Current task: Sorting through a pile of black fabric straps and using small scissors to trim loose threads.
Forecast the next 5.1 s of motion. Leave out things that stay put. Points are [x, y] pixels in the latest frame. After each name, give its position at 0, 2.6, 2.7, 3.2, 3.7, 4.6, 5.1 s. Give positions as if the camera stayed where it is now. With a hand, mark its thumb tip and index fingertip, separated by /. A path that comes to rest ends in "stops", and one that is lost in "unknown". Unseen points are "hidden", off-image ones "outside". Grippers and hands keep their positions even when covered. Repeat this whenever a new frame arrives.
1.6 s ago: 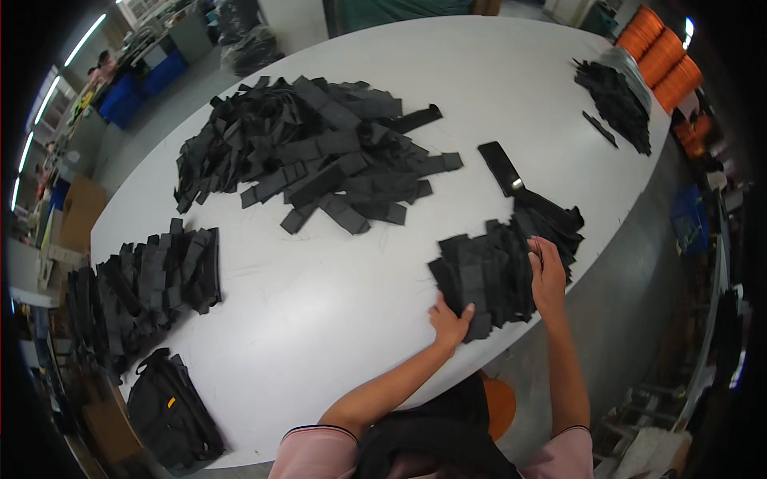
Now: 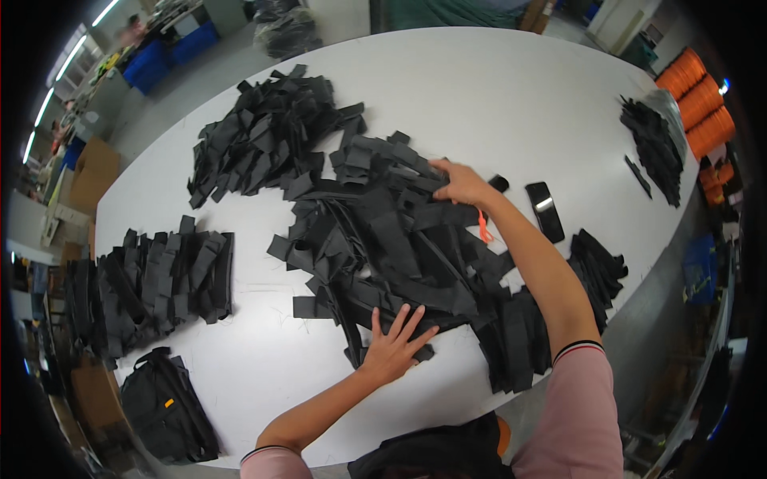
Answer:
small thread scissors with orange ribbon: hidden hidden hidden [419, 339] [394, 392] [436, 382] [424, 398]
loose heap of black fabric straps: [389, 251] [269, 468] [303, 377] [332, 303] [357, 269] stops
left hand: [420, 362]/[435, 330] [269, 300]/[256, 281] [263, 322]/[254, 306] [346, 350]/[345, 334] [364, 410]/[355, 395] [314, 375]/[304, 366] [321, 420]/[318, 411]

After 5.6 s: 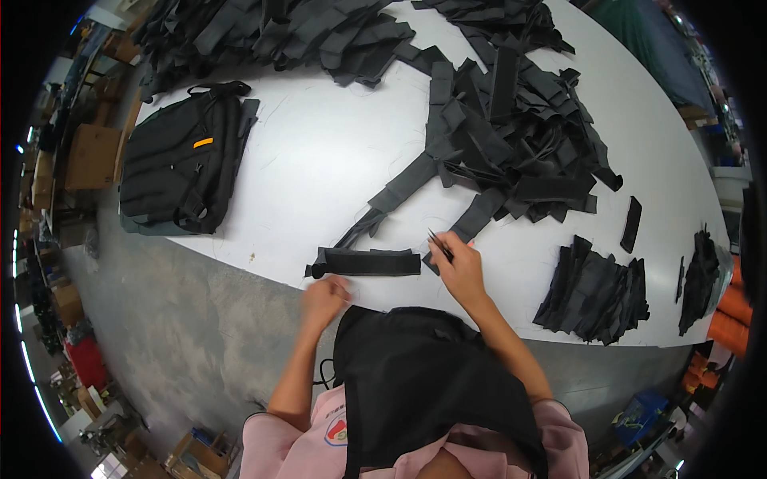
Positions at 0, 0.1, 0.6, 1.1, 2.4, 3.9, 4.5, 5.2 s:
small thread scissors with orange ribbon: [441, 247] [439, 233] [448, 219] [392, 193] hidden [425, 258] [326, 238] [419, 222]
bundle of black fabric straps: hidden hidden [356, 202] [343, 218] [320, 297] [290, 239] [290, 233] [340, 281]
left hand: [349, 283]/[349, 279] [339, 238]/[334, 225] [359, 213]/[363, 206] [342, 195]/[352, 201] [332, 292]/[339, 290] [301, 254]/[305, 228] [290, 257]/[286, 235] [343, 286]/[349, 266]
right hand: [435, 244]/[435, 240] [430, 231]/[429, 228] [434, 215]/[434, 214] [400, 198]/[399, 184] [333, 306]/[330, 290] [425, 274]/[422, 245] [336, 241]/[332, 233] [413, 233]/[424, 212]

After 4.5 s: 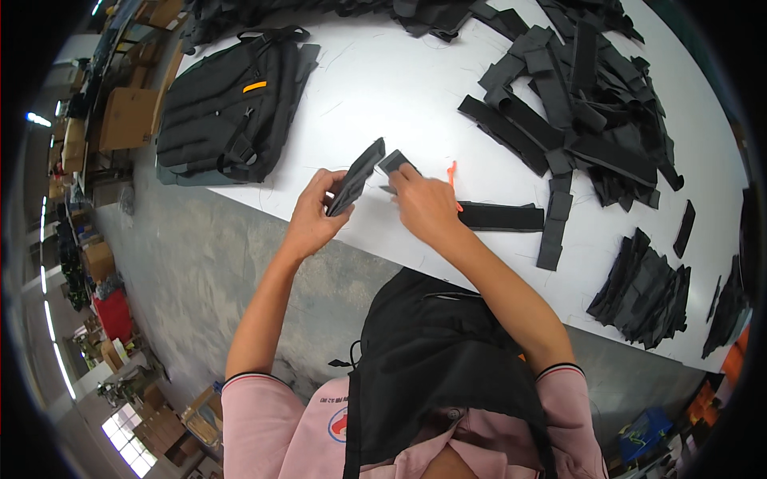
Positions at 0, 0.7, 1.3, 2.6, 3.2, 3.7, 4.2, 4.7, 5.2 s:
small thread scissors with orange ribbon: [392, 192] [492, 186] [439, 206] [528, 250] [518, 223] [508, 234] [501, 231] [496, 236] [491, 243]
bundle of black fabric straps: [354, 182] [403, 240] [408, 247] [433, 216] [421, 247] [443, 240] [434, 240] [479, 205] [468, 240]
left hand: [351, 210]/[349, 184] [406, 247]/[413, 226] [415, 252]/[424, 237] [430, 231]/[430, 199] [430, 259]/[423, 230] [449, 243]/[453, 247] [432, 241]/[446, 251] [500, 195]/[494, 181] [477, 249]/[477, 227]
right hand: [402, 197]/[399, 187] [485, 196]/[498, 176] [446, 213]/[446, 200] [517, 248]/[529, 239] [510, 232]/[520, 220] [508, 249]/[517, 235] [501, 244]/[508, 237] [513, 203]/[535, 197] [482, 246]/[501, 218]

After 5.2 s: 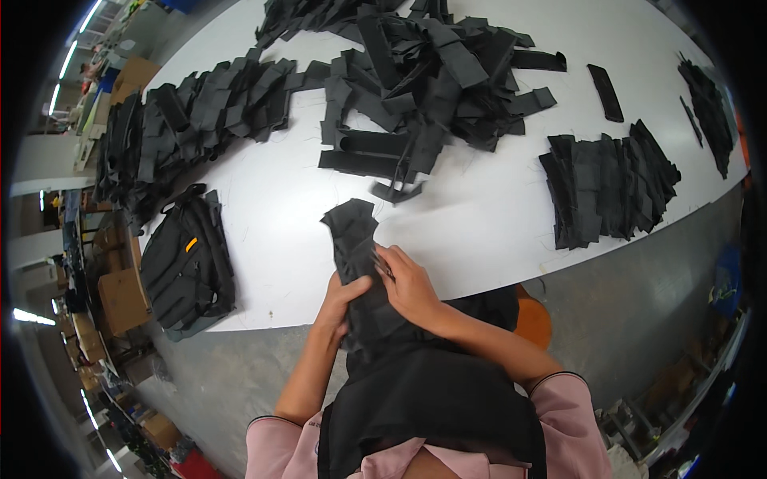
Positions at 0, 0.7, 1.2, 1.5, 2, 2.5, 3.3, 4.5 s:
small thread scissors with orange ribbon: [383, 266] [376, 187] [371, 192] [386, 200] [446, 174] [433, 203] hidden hidden
bundle of black fabric straps: [363, 275] [346, 257] [343, 252] [335, 251] [354, 186] [397, 160] [216, 251] [289, 358]
left hand: [369, 279]/[373, 259] [351, 249]/[368, 248] [346, 247]/[363, 247] [337, 247]/[354, 246] [366, 194]/[340, 159] [404, 179]/[390, 148] [233, 330]/[252, 231] [291, 355]/[293, 343]
right hand: [381, 272]/[376, 243] [390, 196]/[383, 186] [386, 201]/[378, 189] [397, 207]/[392, 193] [430, 172]/[438, 164] [409, 213]/[398, 205] [442, 279]/[430, 270] [307, 306]/[300, 300]

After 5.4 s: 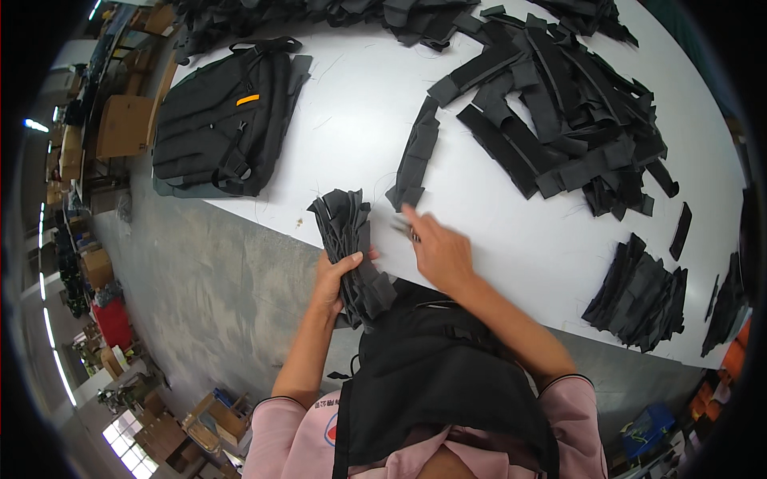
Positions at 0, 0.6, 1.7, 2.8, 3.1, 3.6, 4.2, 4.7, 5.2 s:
small thread scissors with orange ribbon: [407, 231] [412, 210] hidden [472, 186] [472, 180] [472, 171] [482, 197] [489, 220] [484, 213]
bundle of black fabric straps: [352, 254] [344, 264] [329, 242] [413, 240] [414, 245] [406, 137] [372, 153] [449, 155] [373, 229]
left hand: [360, 256]/[363, 243] [353, 265]/[352, 247] [340, 245]/[340, 224] [404, 245]/[430, 217] [405, 250]/[434, 219] [413, 141]/[422, 133] [372, 165]/[382, 147] [450, 163]/[454, 125] [358, 237]/[390, 219]
right hand: [416, 239]/[408, 215] [420, 219]/[418, 207] [393, 187]/[386, 180] [485, 199]/[480, 187] [465, 204]/[457, 201] [457, 174]/[462, 171] [429, 158]/[432, 145] [480, 223]/[485, 219] [478, 216]/[491, 200]

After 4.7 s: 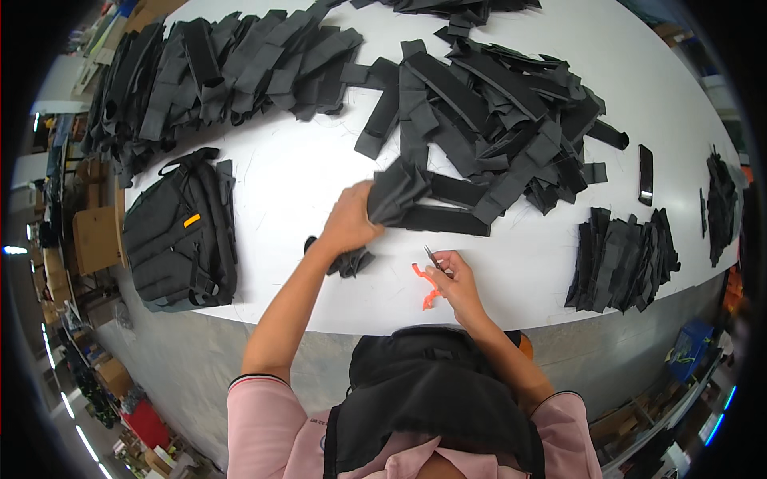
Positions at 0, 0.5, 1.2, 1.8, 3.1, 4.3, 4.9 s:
small thread scissors with orange ribbon: [435, 261] [422, 264] [361, 254] [370, 264] [349, 251] [379, 323] [425, 307]
bundle of black fabric straps: [378, 216] [331, 310] [332, 324] [333, 327] [310, 321] [328, 284] [296, 320]
left hand: [380, 223]/[374, 183] [320, 323]/[345, 294] [323, 335]/[343, 304] [323, 340]/[342, 308] [298, 339]/[317, 308] [310, 315]/[323, 268] [278, 329]/[292, 299]
right hand: [427, 269]/[431, 260] [418, 268]/[425, 249] [382, 260]/[372, 253] [383, 273]/[379, 265] [369, 259]/[362, 254] [379, 330]/[375, 326] [424, 313]/[426, 299]

